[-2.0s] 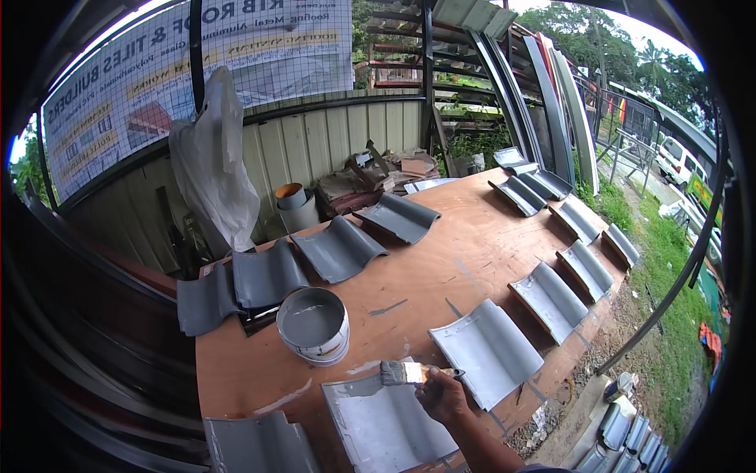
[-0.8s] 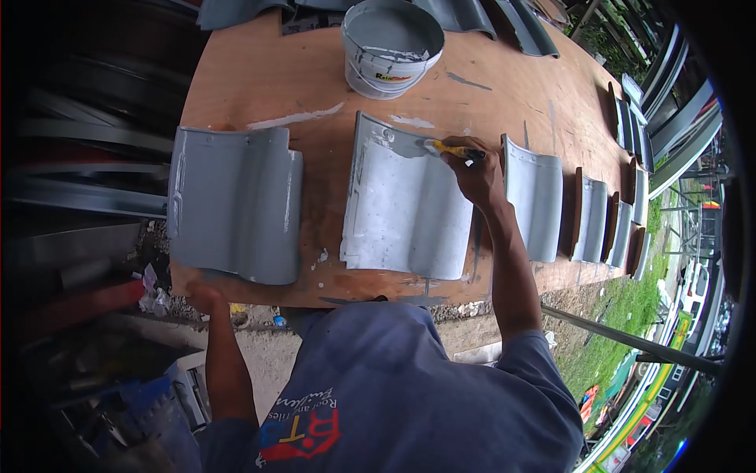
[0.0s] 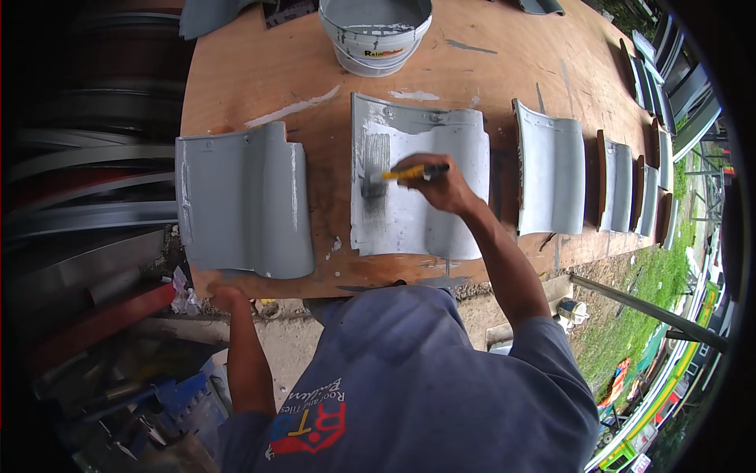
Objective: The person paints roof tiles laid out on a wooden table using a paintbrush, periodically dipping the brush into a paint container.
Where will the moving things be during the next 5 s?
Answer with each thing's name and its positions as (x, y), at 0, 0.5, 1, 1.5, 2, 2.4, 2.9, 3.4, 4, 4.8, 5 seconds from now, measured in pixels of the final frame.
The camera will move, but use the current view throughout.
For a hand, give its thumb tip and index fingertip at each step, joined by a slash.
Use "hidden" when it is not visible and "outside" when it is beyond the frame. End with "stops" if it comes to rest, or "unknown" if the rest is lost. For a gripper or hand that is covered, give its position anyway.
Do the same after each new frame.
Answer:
yellow-handled paintbrush: (398, 175) (391, 198) (369, 121) (375, 247) (373, 244) (373, 247) (366, 228) (407, 99) outside (483, 86) (436, 125)
right hand: (402, 183)/(397, 170) (395, 209)/(389, 195) (377, 134)/(373, 119) (388, 252)/(373, 243) (395, 258)/(373, 240) (390, 259)/(374, 246) (376, 238)/(370, 225) (405, 109)/(404, 94) outside (488, 78)/(481, 77) (434, 130)/(434, 122)

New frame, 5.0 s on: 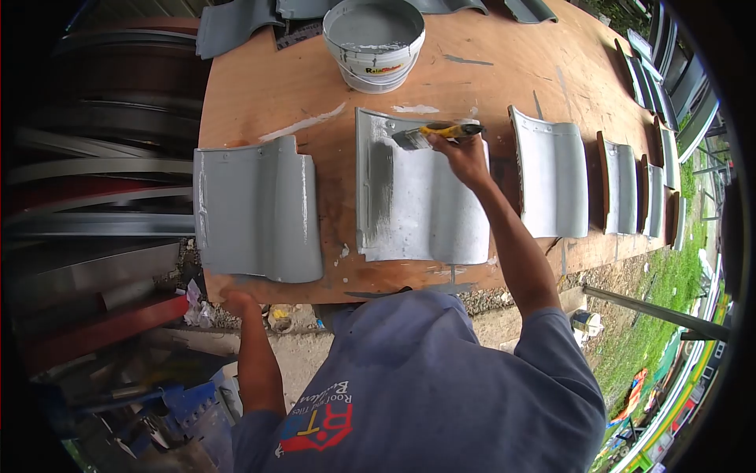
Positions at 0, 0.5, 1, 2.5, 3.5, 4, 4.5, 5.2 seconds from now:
yellow-handled paintbrush: (432, 132) (408, 260) (411, 123) (394, 238) (386, 263) (378, 253) (383, 251) (401, 168)
right hand: (430, 138)/(431, 130) (412, 268)/(407, 256) (411, 130)/(410, 120) (397, 245)/(394, 234) (393, 269)/(384, 258) (384, 260)/(380, 251) (393, 259)/(384, 249) (400, 176)/(398, 167)

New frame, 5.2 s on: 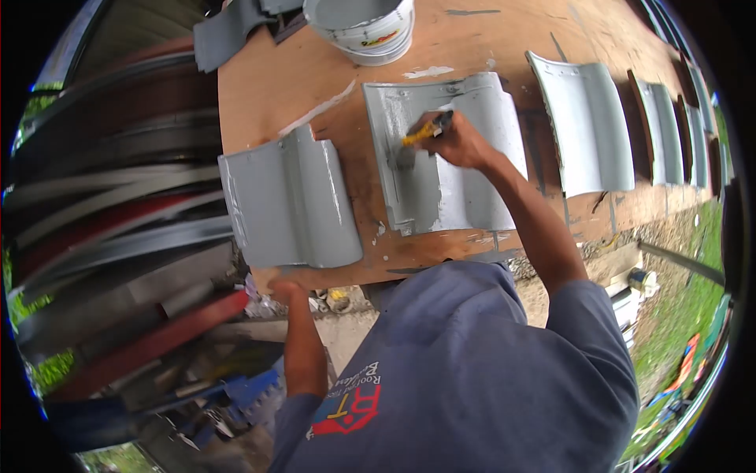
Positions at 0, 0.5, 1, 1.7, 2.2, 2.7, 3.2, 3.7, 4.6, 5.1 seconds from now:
yellow-handled paintbrush: (417, 137) (417, 140) (406, 75) (411, 184) (395, 183) (392, 160) (399, 115) (401, 207) outside outside
right hand: (418, 145)/(414, 136) (419, 146)/(413, 135) (406, 89)/(403, 79) (417, 194)/(411, 183) (412, 193)/(399, 181) (399, 170)/(393, 159) (403, 122)/(398, 108) (411, 212)/(400, 201) outside outside

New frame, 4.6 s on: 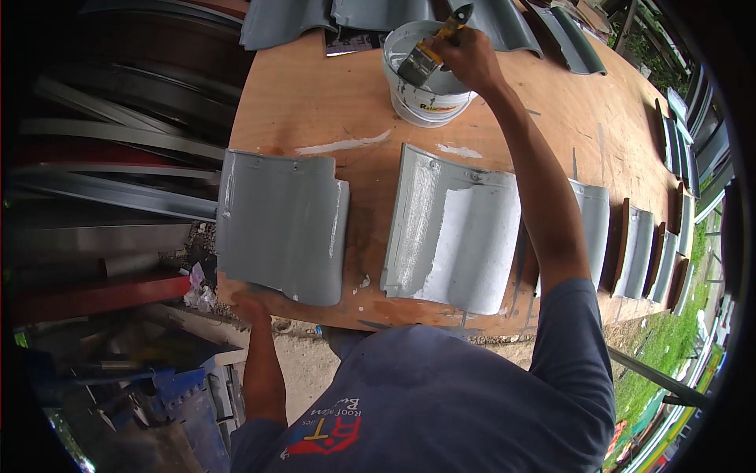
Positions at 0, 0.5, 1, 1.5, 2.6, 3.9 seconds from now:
yellow-handled paintbrush: (432, 48) (479, 63) (494, 174) (477, 170) (497, 159) (542, 190)
right hand: (424, 44)/(437, 47) (481, 57)/(480, 60) (492, 176)/(497, 170) (482, 172)/(484, 173) (495, 151)/(503, 153) (538, 193)/(543, 186)

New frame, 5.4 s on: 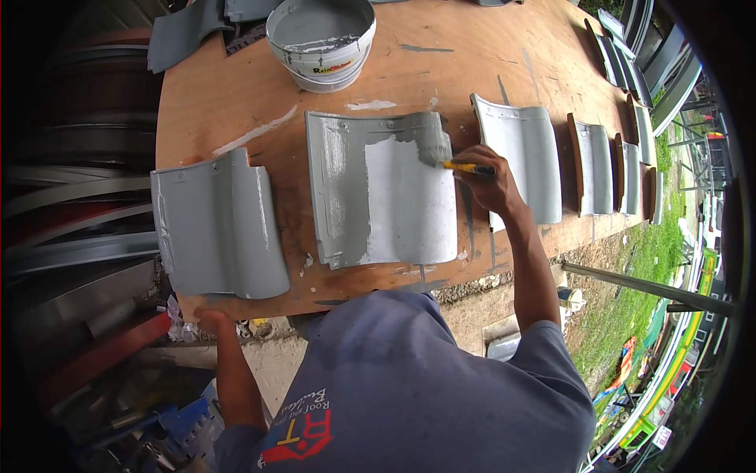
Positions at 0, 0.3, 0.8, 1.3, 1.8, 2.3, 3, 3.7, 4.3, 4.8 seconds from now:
yellow-handled paintbrush: (455, 166) (457, 161) (310, 9) (308, 14) (432, 86) (400, 239) (381, 204) (379, 127) (389, 200) (379, 188)
right hand: (457, 174)/(456, 161) (460, 162)/(461, 153) outside (301, 3)/(316, 7) (432, 83)/(436, 83) (403, 241)/(399, 234) (382, 201)/(376, 197) (379, 133)/(378, 126) (392, 205)/(392, 195) (393, 196)/(385, 186)

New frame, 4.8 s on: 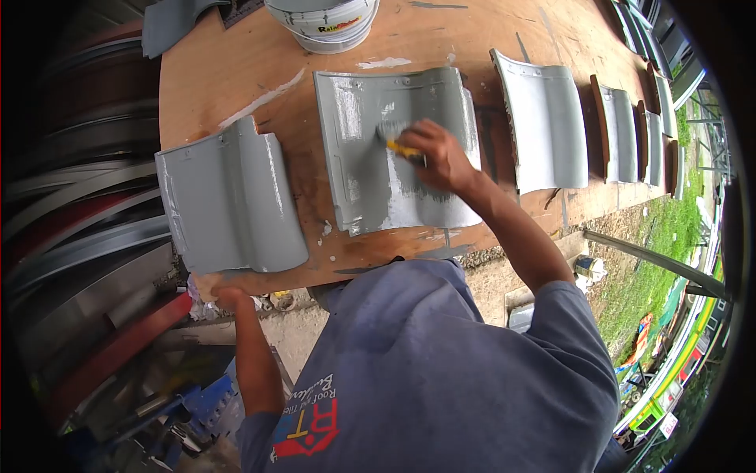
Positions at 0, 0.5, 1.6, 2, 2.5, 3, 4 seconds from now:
yellow-handled paintbrush: (398, 147) (399, 123) (389, 114) (417, 150) (406, 209) (405, 126) (399, 180)
right hand: (414, 156)/(405, 145) (404, 131)/(400, 117) (397, 122)/(393, 110) (422, 165)/(417, 153) (416, 216)/(408, 205) (410, 136)/(405, 123) (409, 188)/(401, 174)

